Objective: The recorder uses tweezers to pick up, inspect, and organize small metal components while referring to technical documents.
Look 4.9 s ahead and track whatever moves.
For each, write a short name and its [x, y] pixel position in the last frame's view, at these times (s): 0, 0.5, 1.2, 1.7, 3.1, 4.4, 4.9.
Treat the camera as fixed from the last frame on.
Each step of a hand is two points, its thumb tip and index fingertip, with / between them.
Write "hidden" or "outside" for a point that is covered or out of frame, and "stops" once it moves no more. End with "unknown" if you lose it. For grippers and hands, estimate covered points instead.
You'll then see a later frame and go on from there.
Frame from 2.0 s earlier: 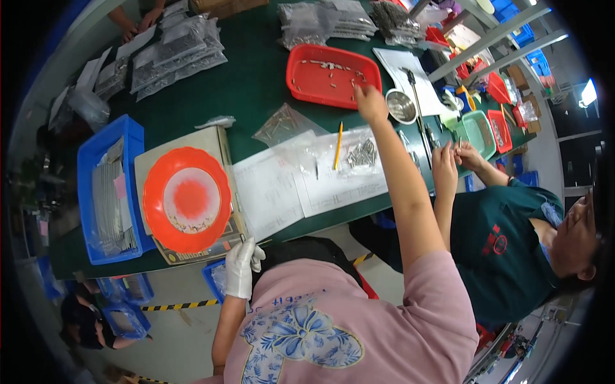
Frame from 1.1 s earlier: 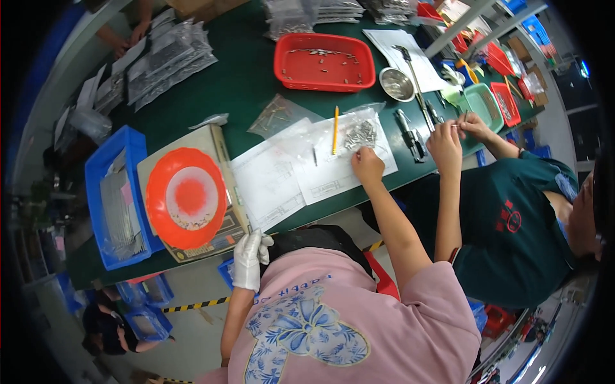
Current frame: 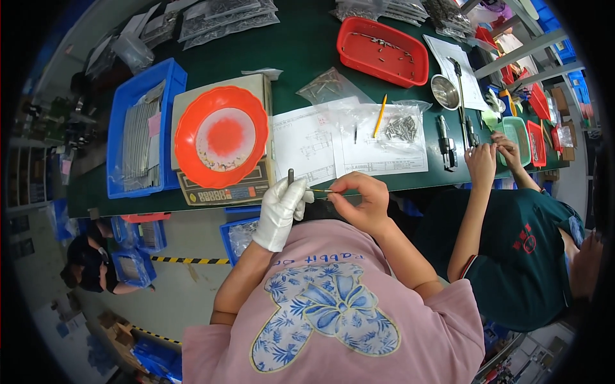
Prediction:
T-handle thread tap tool: [291, 180] [291, 183] [290, 188] [295, 185] [384, 190] [347, 197] [342, 194]
left hand: [300, 179]/[306, 193] [300, 182]/[306, 191] [299, 188]/[304, 196] [306, 189]/[310, 200] [384, 182]/[394, 174] [343, 202]/[356, 197] [339, 200]/[348, 180]
right hand: [333, 195]/[337, 190] [331, 195]/[338, 190] [333, 202]/[339, 205] [330, 198]/[338, 205] [398, 205]/[392, 212] [373, 205]/[374, 216] [369, 198]/[372, 210]

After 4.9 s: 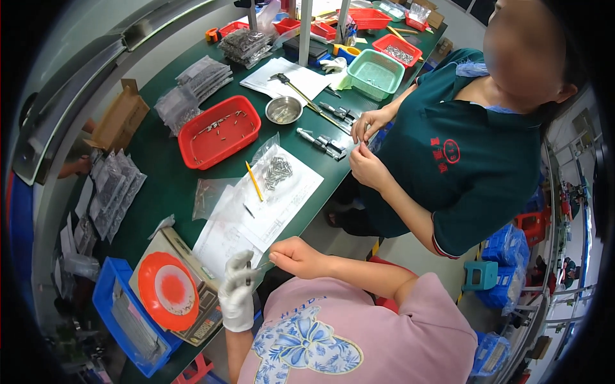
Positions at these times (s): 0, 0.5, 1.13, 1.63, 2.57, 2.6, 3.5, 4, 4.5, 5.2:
T-handle thread tap tool: [251, 273] [245, 278] [241, 275] [240, 274] [241, 271] [241, 271] [237, 272] [238, 271] [237, 272] [244, 271]
left hand: [250, 279]/[246, 260] [235, 274]/[241, 262] [240, 278]/[236, 265] [237, 277]/[244, 265] [231, 271]/[233, 257] [229, 271]/[234, 258] [250, 278]/[248, 261] [215, 286]/[234, 273] [218, 266]/[248, 264] [242, 273]/[238, 256]
right hand: [271, 258]/[285, 262] [265, 260]/[280, 263] [262, 261]/[276, 263] [261, 258]/[275, 260] [263, 249]/[276, 259] [262, 250]/[276, 258] [259, 258]/[274, 261] [259, 253]/[274, 258] [263, 260]/[274, 260] [260, 249]/[274, 256]

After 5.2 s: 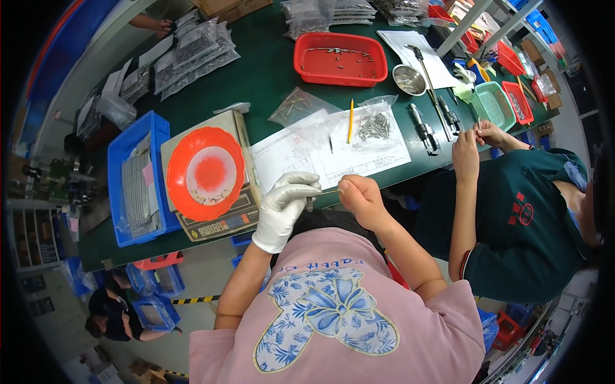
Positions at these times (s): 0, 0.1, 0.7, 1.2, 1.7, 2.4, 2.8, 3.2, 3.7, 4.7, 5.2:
T-handle thread tap tool: [310, 199] [307, 197] [314, 201] [308, 186] [304, 197] [298, 200] [300, 194] [295, 190] [294, 197] [288, 196] [288, 194]
small metal sleeve: hidden hidden hidden hidden hidden hidden [332, 194] hidden hidden [318, 195] [320, 192]
left hand: [307, 199]/[314, 181] [305, 196]/[310, 178] [308, 194]/[324, 199] [300, 187]/[314, 187] [314, 202]/[317, 214] [304, 204]/[309, 199] [310, 197]/[310, 197] [303, 191]/[306, 196] [307, 199]/[308, 195] [296, 196]/[307, 196] [297, 194]/[305, 193]
right hand: [339, 188]/[346, 201] [339, 189]/[346, 201] [338, 196]/[348, 202] [341, 182]/[349, 196] [336, 204]/[344, 211] [327, 206]/[341, 214] [336, 186]/[345, 205] [326, 199]/[333, 206] [330, 195]/[332, 202] [323, 197]/[324, 196] [324, 192]/[321, 190]

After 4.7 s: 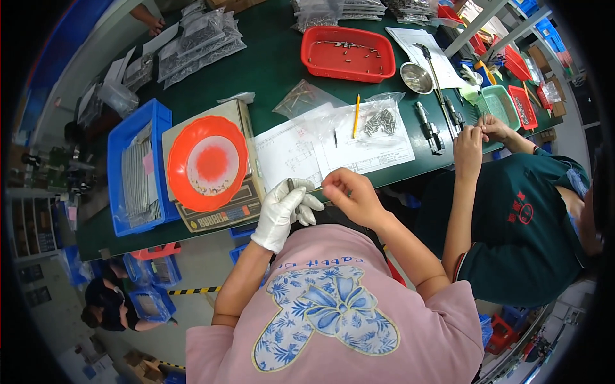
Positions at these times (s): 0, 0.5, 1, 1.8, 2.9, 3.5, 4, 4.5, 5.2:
T-handle thread tap tool: [291, 187] [292, 185] [294, 184] [286, 187] [292, 184] [294, 186] [287, 203] [279, 212] [287, 207]
small metal sleeve: [322, 187] [324, 185] [324, 185] [317, 189] [319, 188] [324, 189] [314, 205] [308, 207] [316, 203]
left hand: [300, 187]/[311, 187] [300, 185]/[309, 184] [303, 186]/[311, 185] [295, 189]/[302, 187] [300, 187]/[307, 185] [301, 188]/[309, 186] [306, 203]/[310, 202] [296, 208]/[301, 204] [300, 205]/[307, 202]
right hand: [327, 189]/[327, 188] [328, 185]/[325, 183] [327, 187]/[326, 186] [321, 188]/[319, 192] [323, 188]/[322, 187] [326, 191]/[324, 188] [325, 194]/[320, 202] [313, 195]/[312, 210] [317, 205]/[315, 203]

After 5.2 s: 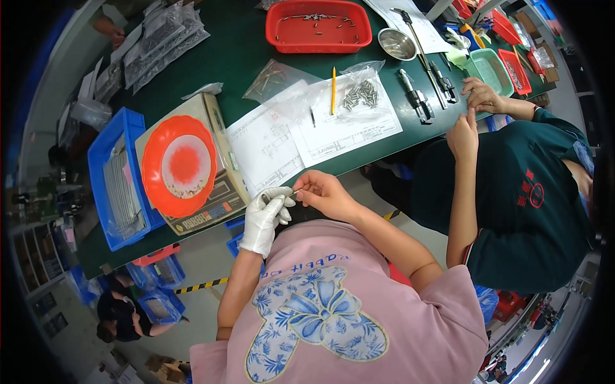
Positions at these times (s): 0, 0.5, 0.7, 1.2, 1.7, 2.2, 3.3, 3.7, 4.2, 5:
T-handle thread tap tool: [266, 200] [258, 199] [257, 203] [254, 215] [252, 208] [253, 195] [258, 192] [258, 193] [265, 194] [266, 192]
small metal sleeve: [297, 191] [329, 144] [330, 135] hidden hidden hidden [295, 189] [295, 193] stops
left hand: [280, 196]/[287, 191] [271, 195]/[277, 191] [269, 199]/[276, 194] [265, 208]/[271, 202] [264, 206]/[271, 201] [264, 195]/[270, 190] [271, 188]/[278, 183] [271, 189]/[279, 185] [276, 191]/[285, 189] [276, 190]/[283, 186]
right hand: [298, 193]/[297, 191] [332, 145]/[330, 140] [331, 135]/[332, 131] [332, 134]/[338, 135] [335, 130]/[341, 132] [337, 128]/[345, 131] [298, 191]/[297, 185] [295, 191]/[307, 196] [304, 204]/[306, 193] [298, 195]/[304, 186]

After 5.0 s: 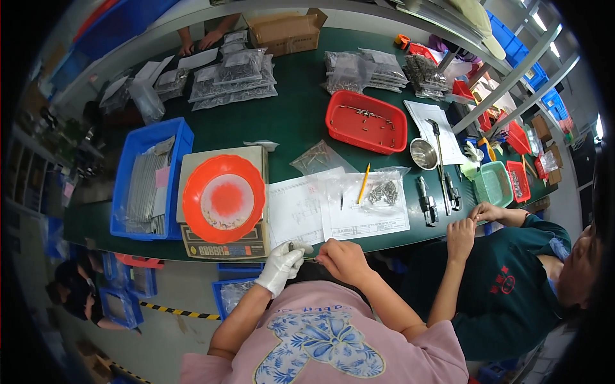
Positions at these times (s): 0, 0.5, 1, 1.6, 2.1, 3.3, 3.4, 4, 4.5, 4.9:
T-handle thread tap tool: [292, 250] [293, 250] [299, 252] [300, 256] [300, 257] [301, 248] [304, 246] [309, 246] stops
left hand: [301, 251]/[307, 250] [303, 253]/[311, 252] [298, 252]/[310, 251] [295, 250]/[304, 242] [298, 257]/[300, 239] [302, 262]/[309, 243] [295, 246]/[302, 231] [306, 256]/[313, 241] [309, 244]/[315, 234] [304, 244]/[311, 225]
right hand: [318, 261]/[325, 254] [317, 266]/[327, 264] [326, 260]/[337, 265] [328, 257]/[336, 264] [326, 252]/[335, 262] [329, 246]/[337, 257] [331, 245]/[339, 256] [336, 246]/[344, 257] [341, 243]/[348, 255] [342, 241]/[348, 252]

